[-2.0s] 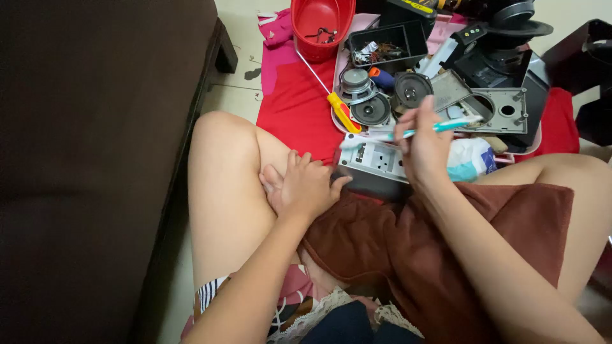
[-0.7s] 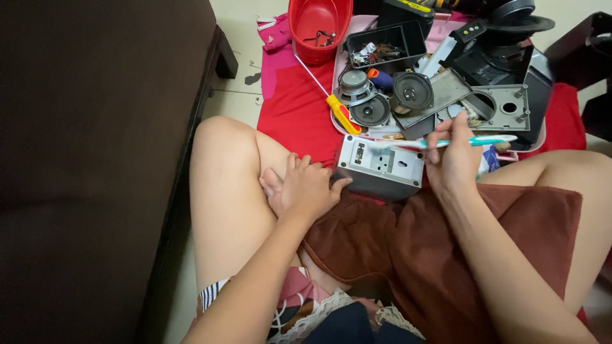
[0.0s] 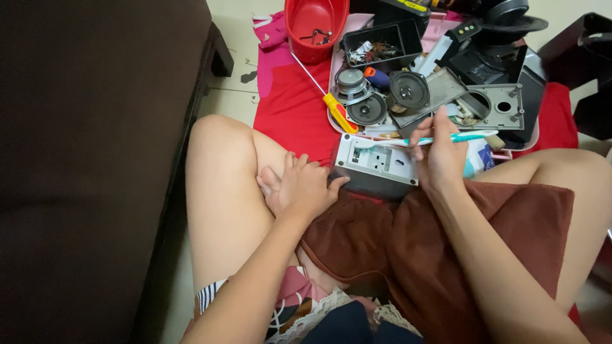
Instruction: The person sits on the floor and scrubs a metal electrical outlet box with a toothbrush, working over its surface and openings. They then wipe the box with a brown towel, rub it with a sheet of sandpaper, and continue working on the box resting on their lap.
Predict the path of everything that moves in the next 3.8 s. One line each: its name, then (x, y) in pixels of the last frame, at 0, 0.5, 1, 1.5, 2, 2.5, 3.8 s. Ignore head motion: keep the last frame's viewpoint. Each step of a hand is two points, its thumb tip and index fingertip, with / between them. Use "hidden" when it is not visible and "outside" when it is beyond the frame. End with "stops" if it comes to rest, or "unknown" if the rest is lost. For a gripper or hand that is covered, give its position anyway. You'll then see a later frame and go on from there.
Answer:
teal and white toothbrush: (427, 140) (368, 187) (370, 180) (366, 184) (351, 187) (360, 186) (365, 203)
left hand: (341, 181)/(323, 179) (339, 183)/(325, 180) (341, 183)/(324, 181) (343, 184)/(330, 182) (323, 184)/(312, 184) (339, 184)/(327, 184) (347, 183)/(328, 183)
right hand: (448, 109)/(423, 123) (345, 175)/(343, 180) (345, 186)/(351, 185) (315, 223)/(349, 202) (310, 243)/(341, 207) (309, 236)/(342, 204) (315, 243)/(349, 219)

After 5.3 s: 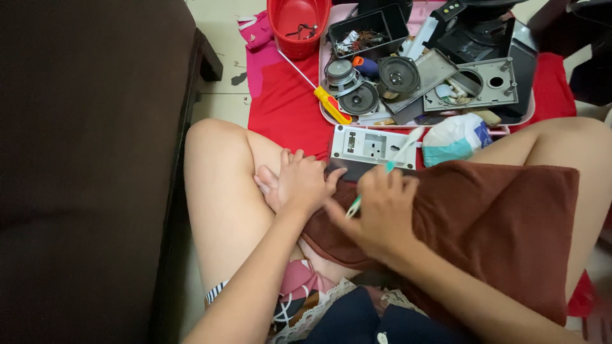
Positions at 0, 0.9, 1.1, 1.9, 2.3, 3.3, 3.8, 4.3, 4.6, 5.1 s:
teal and white toothbrush: (384, 173) (372, 184) (375, 170) (366, 195) (331, 194) (356, 174) (342, 181) (352, 172) (388, 169) (358, 175)
left hand: (340, 171)/(322, 172) (340, 171)/(321, 172) (338, 172)/(321, 173) (340, 172)/(322, 174) (330, 173)/(322, 174) (327, 174)/(319, 180) (261, 167)/(276, 164) (328, 172)/(317, 182) (340, 175)/(323, 176) (339, 170)/(326, 175)
right hand: (323, 206)/(362, 195) (319, 217)/(354, 207) (324, 199)/(358, 192) (309, 228)/(346, 216) (304, 250)/(323, 227) (321, 216)/(334, 198) (319, 227)/(331, 212) (325, 216)/(338, 203) (345, 198)/(364, 195) (327, 220)/(346, 209)

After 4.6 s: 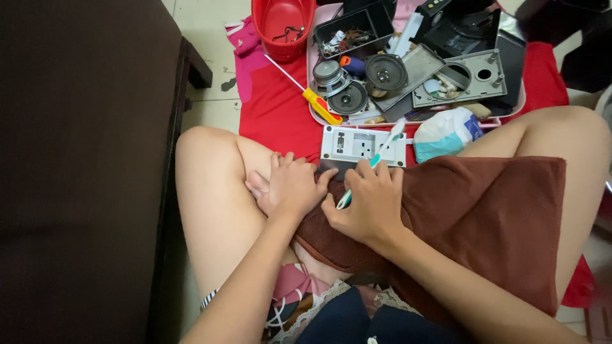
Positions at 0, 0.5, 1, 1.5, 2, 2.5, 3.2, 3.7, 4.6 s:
teal and white toothbrush: (372, 164) (342, 172) (331, 180) (366, 168) (369, 175) (336, 187) (366, 177) (358, 176) (350, 185)
left hand: (329, 172)/(313, 175) (328, 168)/(316, 173) (317, 169)/(308, 180) (327, 172)/(312, 174) stops
right hand: (331, 196)/(350, 192) (314, 219)/(331, 207) (310, 228)/(324, 216) (325, 200)/(344, 197) (324, 203)/(349, 201) (310, 233)/(326, 219) (328, 212)/(347, 208) (322, 213)/(342, 208) (314, 227)/(335, 218)

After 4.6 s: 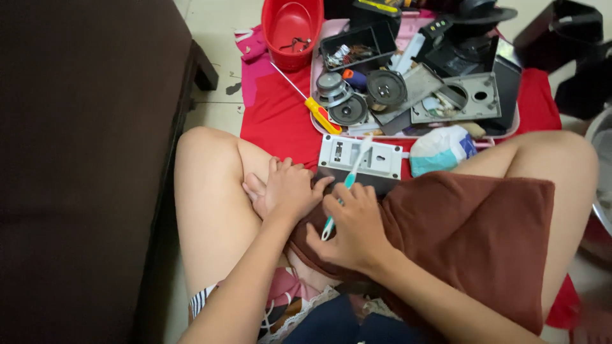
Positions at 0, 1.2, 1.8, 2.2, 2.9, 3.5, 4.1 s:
teal and white toothbrush: (347, 186) (309, 183) (366, 171) (361, 180) (359, 186) (340, 177) (345, 184)
left hand: (327, 179)/(309, 181) (292, 179)/(290, 185) (319, 179)/(309, 182) (323, 175)/(309, 179) (322, 176)/(308, 178) (312, 181)/(306, 183) (326, 180)/(308, 181)
right hand: (310, 226)/(331, 218) (315, 233)/(315, 223) (310, 191)/(341, 195) (308, 194)/(338, 201) (303, 208)/(331, 208) (303, 196)/(316, 199) (307, 204)/(322, 208)

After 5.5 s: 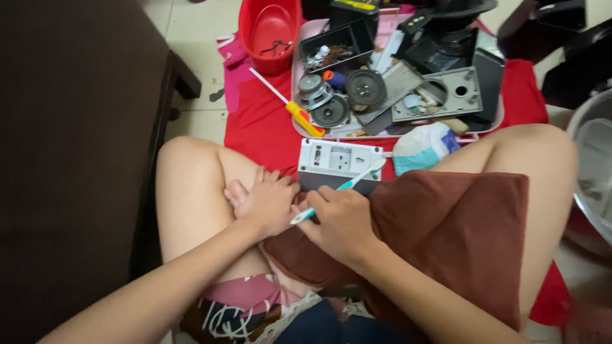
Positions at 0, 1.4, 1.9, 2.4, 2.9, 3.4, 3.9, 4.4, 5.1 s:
teal and white toothbrush: (339, 190) (302, 182) (298, 185) (304, 190) (308, 193) (314, 192) (320, 192) (323, 193) (332, 202)
left hand: (294, 208)/(292, 195) (283, 195)/(286, 190) (298, 185)/(287, 183) (303, 180)/(293, 180) (301, 180)/(296, 180) (297, 188)/(295, 186) (302, 182)/(293, 186) (303, 182)/(293, 186) (303, 233)/(298, 204)
right hand: (298, 213)/(310, 208) (277, 210)/(288, 204) (276, 210)/(279, 201) (277, 211)/(293, 216) (279, 208)/(297, 216) (289, 199)/(303, 214) (297, 198)/(313, 217) (302, 193)/(315, 219) (312, 201)/(318, 220)

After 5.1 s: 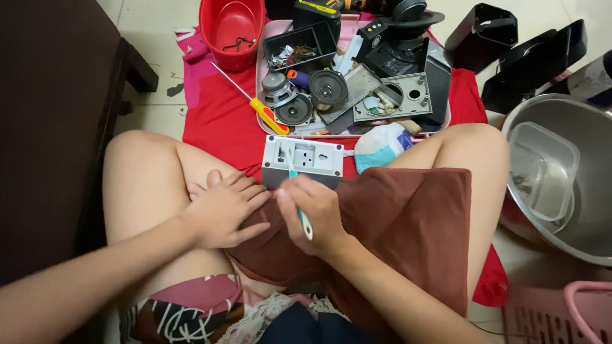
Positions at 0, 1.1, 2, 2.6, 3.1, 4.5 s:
teal and white toothbrush: (297, 191) (275, 177) (288, 168) (309, 172) (290, 176) (289, 178)
left hand: (267, 228)/(262, 199) (264, 221)/(255, 202) (257, 216)/(272, 181) (257, 215)/(269, 175) (260, 215)/(266, 182) (260, 212)/(247, 198)
right hand: (277, 191)/(283, 210) (260, 183)/(262, 184) (239, 209)/(277, 191) (252, 193)/(293, 190) (273, 184)/(266, 173) (258, 190)/(261, 172)

